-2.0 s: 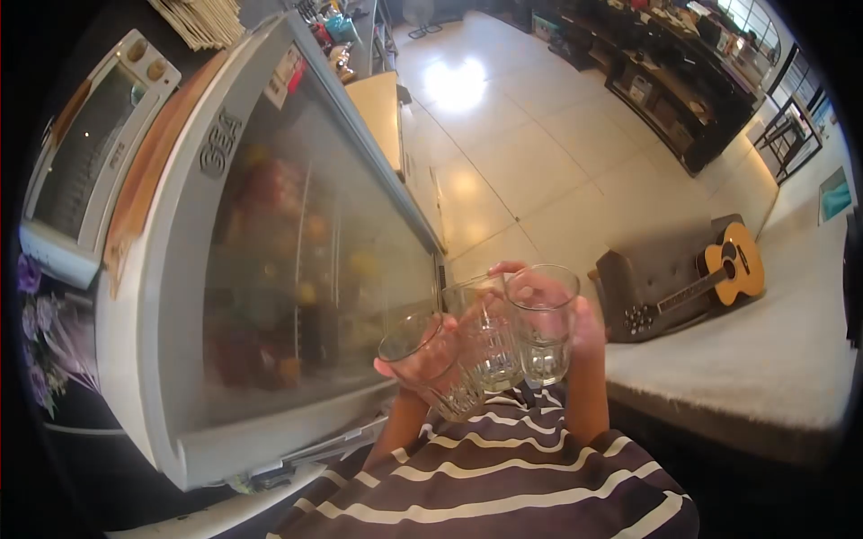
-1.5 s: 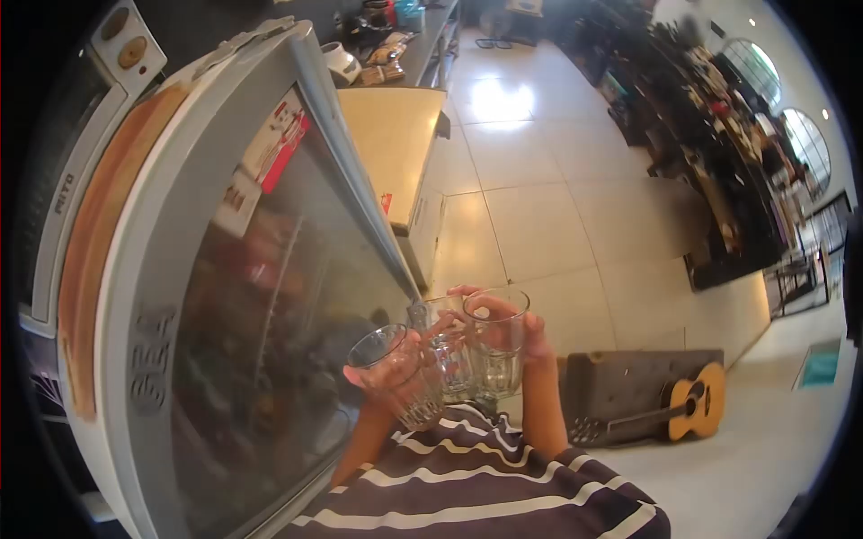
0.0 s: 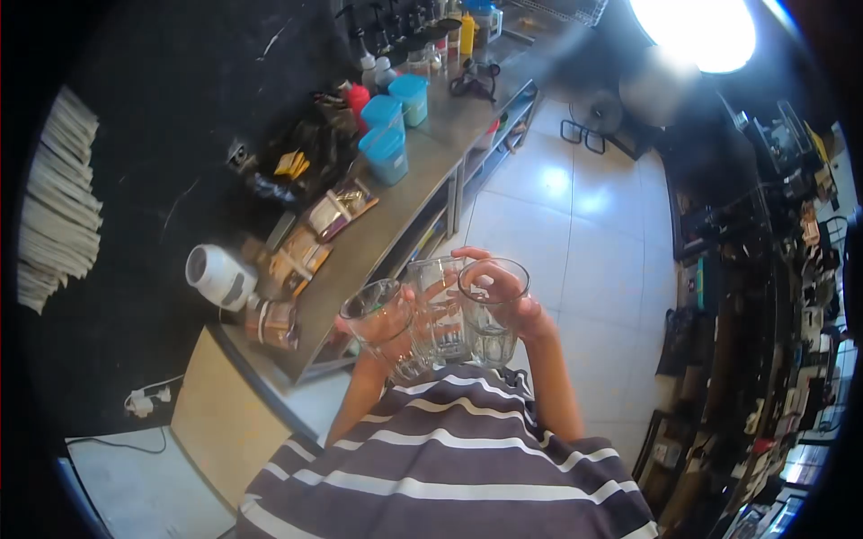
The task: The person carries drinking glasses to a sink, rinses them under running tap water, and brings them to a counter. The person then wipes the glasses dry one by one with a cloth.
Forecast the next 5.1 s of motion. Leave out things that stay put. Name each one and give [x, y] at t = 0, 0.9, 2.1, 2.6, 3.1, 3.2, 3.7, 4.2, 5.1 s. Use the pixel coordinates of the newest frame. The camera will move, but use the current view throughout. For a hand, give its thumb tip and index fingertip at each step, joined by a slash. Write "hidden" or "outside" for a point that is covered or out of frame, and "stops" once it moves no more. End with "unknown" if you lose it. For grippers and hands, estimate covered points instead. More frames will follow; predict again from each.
clear faceted drinking glass: [387, 327] [491, 90] [462, 79] [461, 64] [467, 65] [465, 60] [459, 83] stops
clear faceted drinking glass: [441, 307] [500, 81] [473, 86] [475, 73] [488, 62] [500, 53] [515, 55] [508, 56] [508, 56]
clear faceted drinking glass: [492, 310] [525, 52] [489, 40] [487, 41] [487, 41] [487, 41] [487, 41] [487, 41] [484, 17]
left hand: [338, 299]/[407, 284] [465, 87]/[481, 78] [446, 69]/[470, 66] [448, 62]/[468, 58] [462, 49]/[472, 64] [461, 53]/[456, 63] [476, 84]/[445, 81] [474, 87]/[445, 82] [478, 80]/[443, 80]
right hand: [529, 305]/[467, 288] [533, 39]/[508, 51] [487, 42]/[491, 35] [493, 42]/[490, 31] [488, 43]/[484, 45] [496, 41]/[496, 35] [509, 52]/[516, 42] [515, 36]/[526, 20] [486, 23]/[489, 8]

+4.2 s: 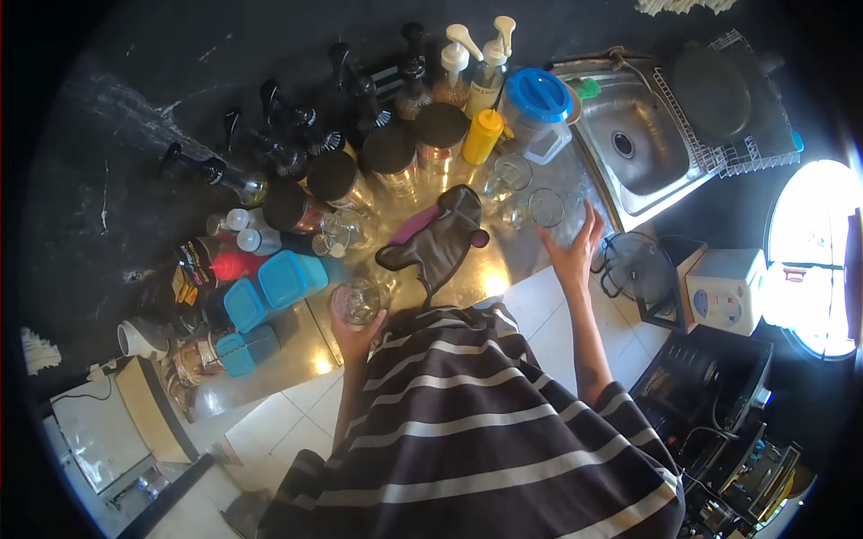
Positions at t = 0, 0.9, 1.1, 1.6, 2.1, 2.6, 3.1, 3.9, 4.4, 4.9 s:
clear faceted drinking glass: [361, 302] [351, 323] [351, 322] [625, 175] [633, 152] [639, 156] [643, 179] [389, 295] [384, 288] [381, 288]
clear faceted drinking glass: [538, 209] [538, 209] [538, 209] [538, 209] [538, 209] [538, 209] [538, 209] [538, 209] [529, 212] [594, 221]
clear faceted drinking glass: [508, 177] [497, 167] [527, 179] [658, 186] [655, 177] [662, 184] [654, 177] [566, 171] stops
left hand: [382, 313]/[344, 286] [372, 334]/[324, 308] [374, 338]/[322, 299] [622, 125]/[634, 160] [634, 119]/[642, 144] [640, 118]/[645, 146] [665, 191]/[615, 144] [408, 284]/[368, 298] [401, 283]/[361, 291] [420, 326]/[397, 324]
right hand: [537, 230]/[594, 200] [490, 189]/[527, 147] [520, 201]/[558, 158] [685, 170]/[655, 165] [670, 165]/[652, 162] [675, 168]/[659, 165] [665, 167]/[657, 159] [572, 188]/[582, 155] [525, 246]/[542, 203] [579, 246]/[588, 207]

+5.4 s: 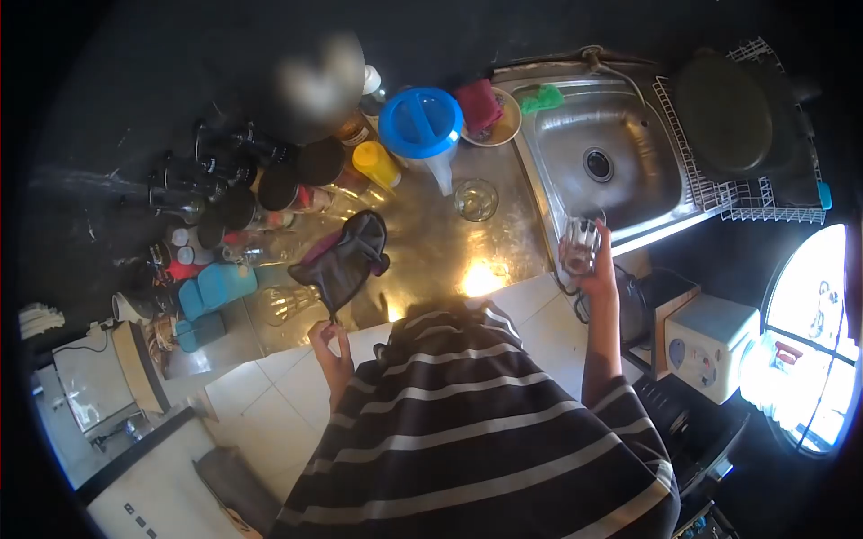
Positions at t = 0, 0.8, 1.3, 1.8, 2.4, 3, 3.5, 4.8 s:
clear faceted drinking glass: [581, 247] [399, 242] [390, 232] [376, 254] hidden hidden hidden hidden
left hand: [341, 333]/[327, 322] [336, 361]/[339, 359] [354, 423]/[358, 421] [370, 447]/[377, 440] [265, 499]/[267, 491] [212, 490]/[214, 489] [169, 475]/[170, 475] [119, 441]/[119, 440]
right hand: [601, 220]/[569, 230] [399, 259]/[415, 221] [411, 252]/[425, 220] [375, 388]/[375, 377] [274, 478]/[274, 472] [205, 494]/[207, 490] [165, 475]/[168, 474] [127, 391]/[128, 390]

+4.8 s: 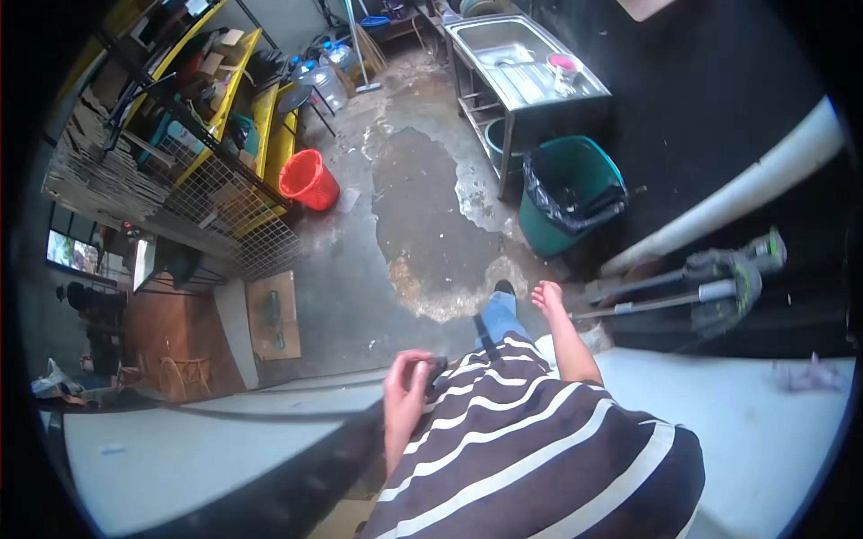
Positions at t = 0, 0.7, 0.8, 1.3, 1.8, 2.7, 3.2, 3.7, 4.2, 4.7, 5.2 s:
small clear drinking glass: hidden [526, 57] [526, 57] [526, 57] [528, 63] [510, 4] [500, 7] [510, 14] [501, 27] [510, 14] [499, 31]
left hand: [423, 362]/[427, 356] [380, 182]/[381, 185] [372, 167]/[373, 171] [396, 37]/[396, 39] outside [509, 6]/[510, 16] [508, 9]/[510, 13] [515, 5]/[516, 13] [504, 19]/[505, 26] [506, 8]/[504, 17] [500, 19]/[500, 26]
right hand: [539, 281]/[537, 281] [494, 113]/[496, 114] [488, 103]/[494, 102] [495, 61]/[508, 66] [517, 63]/[539, 64] [500, 3]/[520, 4] outside [497, 13]/[513, 18] [514, 23]/[498, 27] [501, 9]/[507, 16] [521, 45]/[530, 49]

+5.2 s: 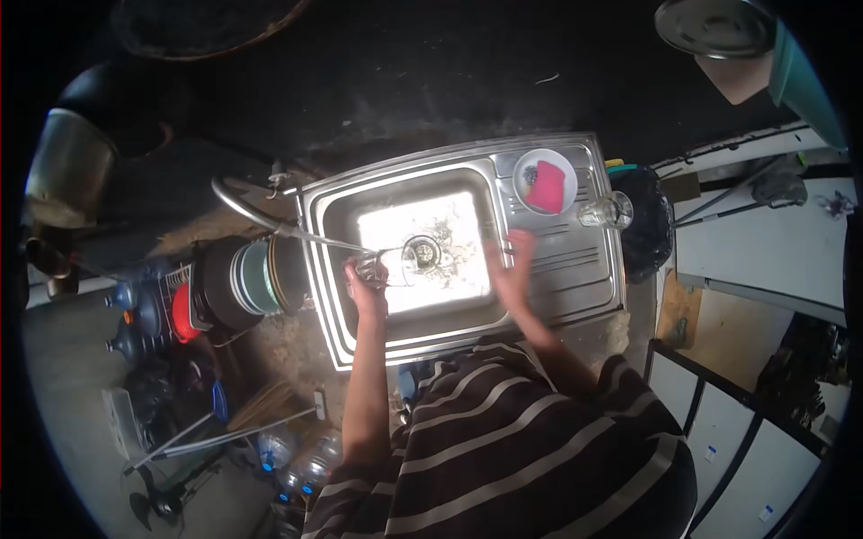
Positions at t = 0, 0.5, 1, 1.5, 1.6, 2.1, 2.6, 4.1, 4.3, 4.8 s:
small clear drinking glass: [386, 268] [374, 263] [361, 265] [331, 297] [332, 297] [363, 268] [338, 263] [357, 294] stops
tall clear drinking glass: [605, 212] [608, 212] [441, 247] [357, 251] [355, 249] [389, 254] [364, 240] [314, 181] [312, 182] [328, 209]
left hand: [351, 259]/[357, 257] [343, 264]/[360, 256] [327, 264]/[347, 258] [299, 300]/[324, 285] [300, 299]/[324, 285] [345, 271]/[360, 256] [353, 249]/[332, 257] [377, 283]/[346, 272] [377, 283]/[345, 273] [365, 280]/[335, 276]
right hand: [490, 253]/[508, 238] [587, 210]/[624, 204] [432, 270]/[451, 226] [361, 272]/[360, 226] [360, 271]/[358, 224] [411, 269]/[378, 231] [407, 252]/[378, 215] [312, 153]/[303, 184] [309, 148]/[292, 186] [309, 199]/[316, 195]

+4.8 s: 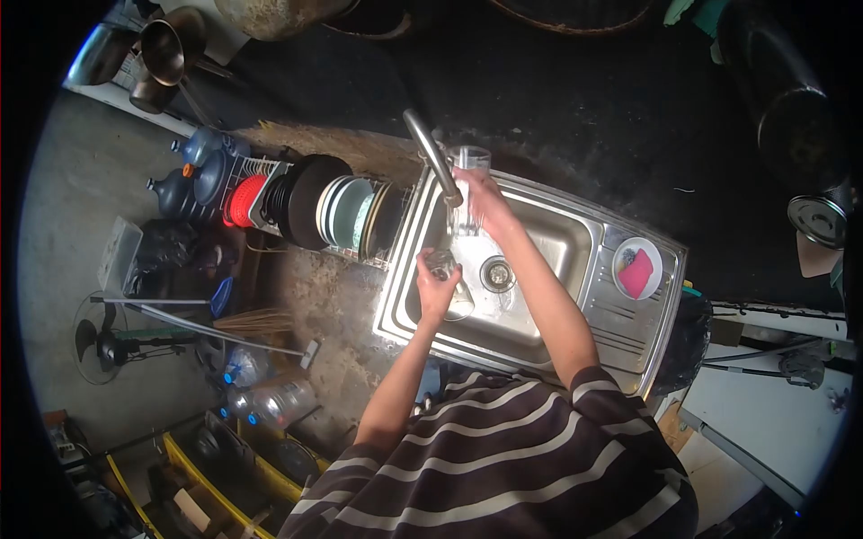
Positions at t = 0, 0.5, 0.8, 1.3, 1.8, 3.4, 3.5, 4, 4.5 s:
small clear drinking glass: [445, 274] [448, 276] [446, 279] [426, 258] [424, 322] [709, 445] [714, 462] [714, 487] [717, 526]
tall clear drinking glass: [469, 190] [508, 297] [537, 295] [504, 358] [488, 388] [603, 522] [657, 525] [729, 522] outside
left hand: [459, 268]/[434, 250] [461, 284]/[439, 259] [465, 290]/[443, 257] [432, 251]/[424, 230] [428, 295]/[432, 286] [715, 451]/[710, 444] [726, 460]/[719, 458] [724, 485]/[715, 488] [724, 525]/[716, 526]
right hand: [459, 172]/[460, 172] [500, 272]/[492, 298] [533, 275]/[533, 272] [535, 323]/[501, 329] [512, 362]/[486, 364] [610, 517]/[599, 527] [664, 520]/[652, 530] [732, 516]/[727, 528] [729, 535]/outside

